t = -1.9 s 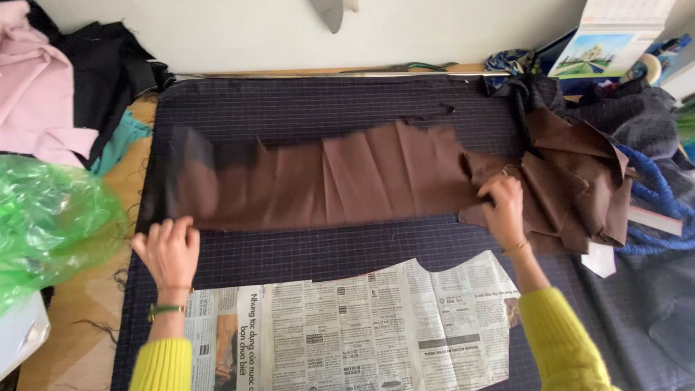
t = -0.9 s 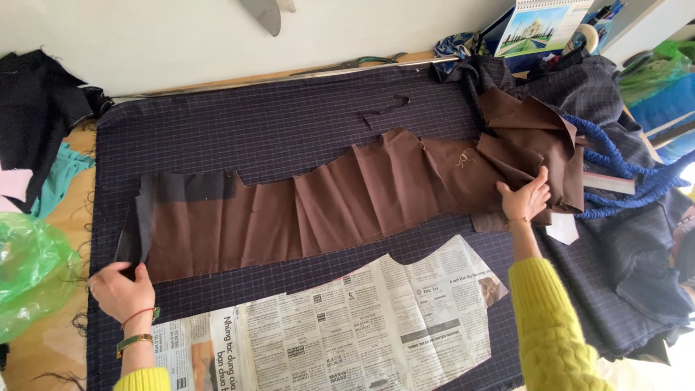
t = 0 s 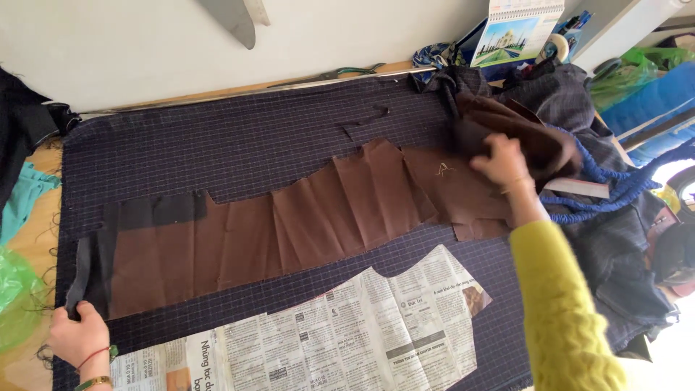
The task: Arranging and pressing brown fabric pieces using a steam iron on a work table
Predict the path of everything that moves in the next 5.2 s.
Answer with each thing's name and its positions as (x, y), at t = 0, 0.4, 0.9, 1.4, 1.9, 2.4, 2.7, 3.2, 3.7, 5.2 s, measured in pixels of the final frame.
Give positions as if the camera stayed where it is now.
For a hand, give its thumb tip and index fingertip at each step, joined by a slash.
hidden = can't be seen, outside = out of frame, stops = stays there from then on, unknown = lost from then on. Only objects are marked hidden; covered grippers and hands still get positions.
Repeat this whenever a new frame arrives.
creased brown fabric panel with black interfacing: (266, 236) (268, 235) (267, 240) (267, 239) (267, 236) (274, 233) (262, 236) (269, 246) (258, 248) (286, 246)
wide brown fabric piece with white chalk marks: (456, 190) (454, 191) (465, 126) stops
long brown fabric panel with chalk lines: (521, 141) (507, 155) (530, 135) (520, 136) stops
clear ruler with red markings: (565, 186) (565, 186) (576, 182) (498, 175) stops
left hand: (79, 301)/(72, 310) (89, 305)/(80, 312) (85, 311)/(77, 319) (91, 309)/(81, 316) (96, 305)/(86, 311) (98, 287)/(92, 299) (88, 297)/(84, 305) (93, 300)/(93, 310) (84, 302)/(81, 311) (113, 278)/(87, 262)
right hand: (474, 162)/(486, 139) (448, 179)/(444, 159) (486, 127)/(493, 104) (362, 132)/(357, 118) (583, 99)/(592, 102) (437, 177)/(441, 198) (431, 191)/(440, 196) (443, 202)/(451, 207) (437, 202)/(444, 203) (437, 197)/(452, 175)

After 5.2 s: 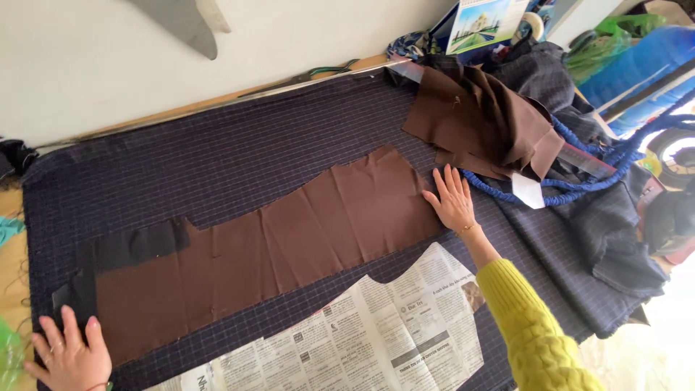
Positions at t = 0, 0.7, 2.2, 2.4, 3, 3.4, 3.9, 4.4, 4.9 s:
wide brown fabric piece with white chalk marks: (447, 117) (452, 113) (266, 219) (239, 237) (208, 268) (157, 301) stops
long brown fabric panel with chalk lines: (508, 125) (508, 125) (417, 125) (408, 124) (379, 153) (331, 202) (330, 214) (365, 214) (435, 198)
folded brown fabric piece with black edge: hidden hidden hidden hidden (349, 128) (243, 246) (262, 213) (195, 246) (151, 268)
left hand: (93, 319)/(62, 306) (96, 319)/(71, 306) (159, 275)/(159, 267) (98, 306)/(97, 299) (106, 321)/(41, 334) (226, 277)/(184, 270) (240, 251)/(236, 251) (148, 291)/(161, 295) (152, 306)/(124, 301)
right hand: (425, 192)/(438, 168) (478, 127)/(475, 130) (395, 161)/(392, 152) (439, 139)/(441, 135) (346, 184)/(342, 171) (303, 271)/(297, 251) (385, 191)/(395, 186) (476, 168)/(479, 171) (574, 135)/(584, 129)

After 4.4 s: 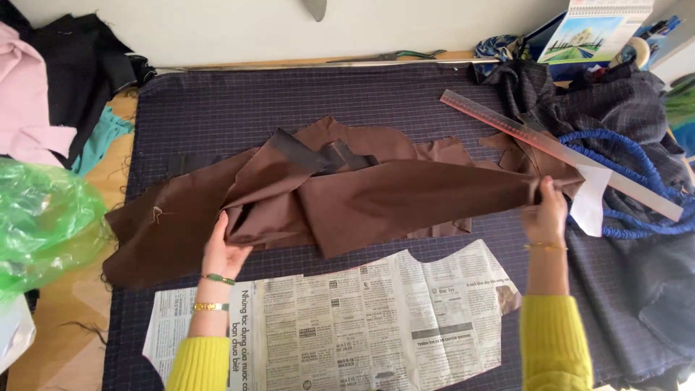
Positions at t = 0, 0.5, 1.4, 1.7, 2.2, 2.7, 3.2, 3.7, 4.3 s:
long brown fabric panel with chalk lines: (418, 195) (493, 196) (287, 223) (265, 236) (252, 237) (267, 224) (328, 136) (301, 210) (298, 212)
folded brown fabric piece with black edge: (266, 179) (236, 181) (200, 200) stops
left hand: (221, 205)/(228, 213) (228, 214)/(209, 203) (164, 248)/(164, 258) (144, 266)/(143, 274) (103, 265)/(104, 286) (104, 249)/(115, 249) (140, 159)/(159, 150) (122, 220)/(127, 225) (125, 230)/(119, 251)
right hand: (545, 176)/(547, 180) (668, 160)/(680, 158) (337, 255)/(331, 233) (400, 213)/(406, 200) (395, 223)/(397, 210) (452, 186)/(448, 190) (538, 74)/(548, 78) (438, 217)/(441, 211) (471, 201)/(477, 189)

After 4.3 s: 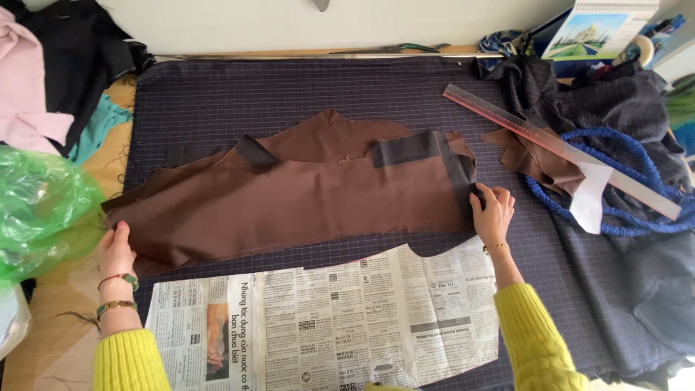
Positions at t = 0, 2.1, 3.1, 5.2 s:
long brown fabric panel with chalk lines: (299, 204) (487, 189) (509, 196) (426, 148)
folded brown fabric piece with black edge: (250, 154) (244, 176) (51, 189) hidden
left hand: (123, 220)/(117, 241) (209, 208)/(198, 208) (116, 226)/(61, 240) (328, 205)/(323, 189)
right hand: (472, 196)/(478, 184) (600, 207)/(594, 197) (625, 222)/(615, 194) (507, 108)/(442, 70)

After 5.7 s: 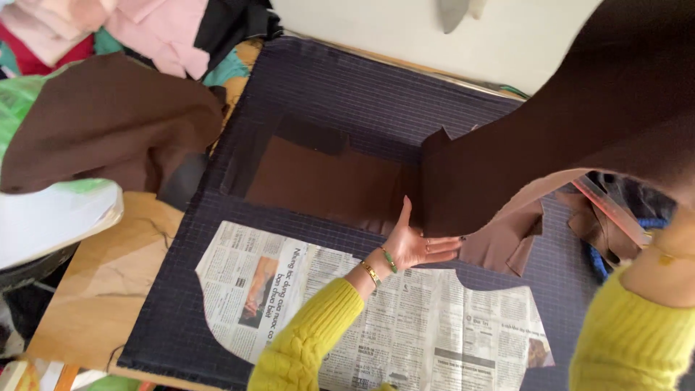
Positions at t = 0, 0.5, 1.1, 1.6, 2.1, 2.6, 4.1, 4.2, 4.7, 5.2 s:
long brown fabric panel with chalk lines: (565, 130) (468, 157) (379, 203) (376, 204) (373, 202) (367, 199) (394, 210) (394, 210) (388, 207) (390, 203)
left hand: (409, 188)/(429, 224) (301, 151)/(254, 129) (248, 182)/(215, 164) (222, 168)/(205, 164) (211, 178)/(201, 163) (210, 171)/(198, 167) (232, 178)/(215, 164) (238, 173)/(220, 162) (235, 167)/(222, 169) (244, 155)/(240, 136)

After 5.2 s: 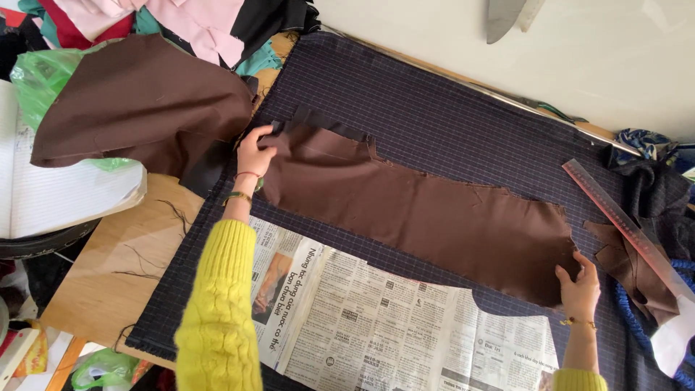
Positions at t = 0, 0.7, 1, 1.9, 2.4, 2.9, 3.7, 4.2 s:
long brown fabric panel with chalk lines: (415, 212) (414, 214) (418, 215) (413, 213) (412, 211) (412, 211) (397, 208) (392, 205)
left hand: (274, 146)/(273, 126) (266, 159)/(253, 146) (270, 154)/(257, 145) (355, 171)/(347, 152) (313, 151)/(293, 126) (271, 172)/(259, 152) (263, 176)/(246, 159) (261, 176)/(244, 158)
right hand: (559, 268)/(574, 253) (561, 270)/(576, 260) (567, 271)/(581, 265) (564, 270)/(576, 265) (564, 270)/(578, 266) (564, 268)/(577, 263) (564, 297)/(573, 288) (570, 288)/(583, 281)

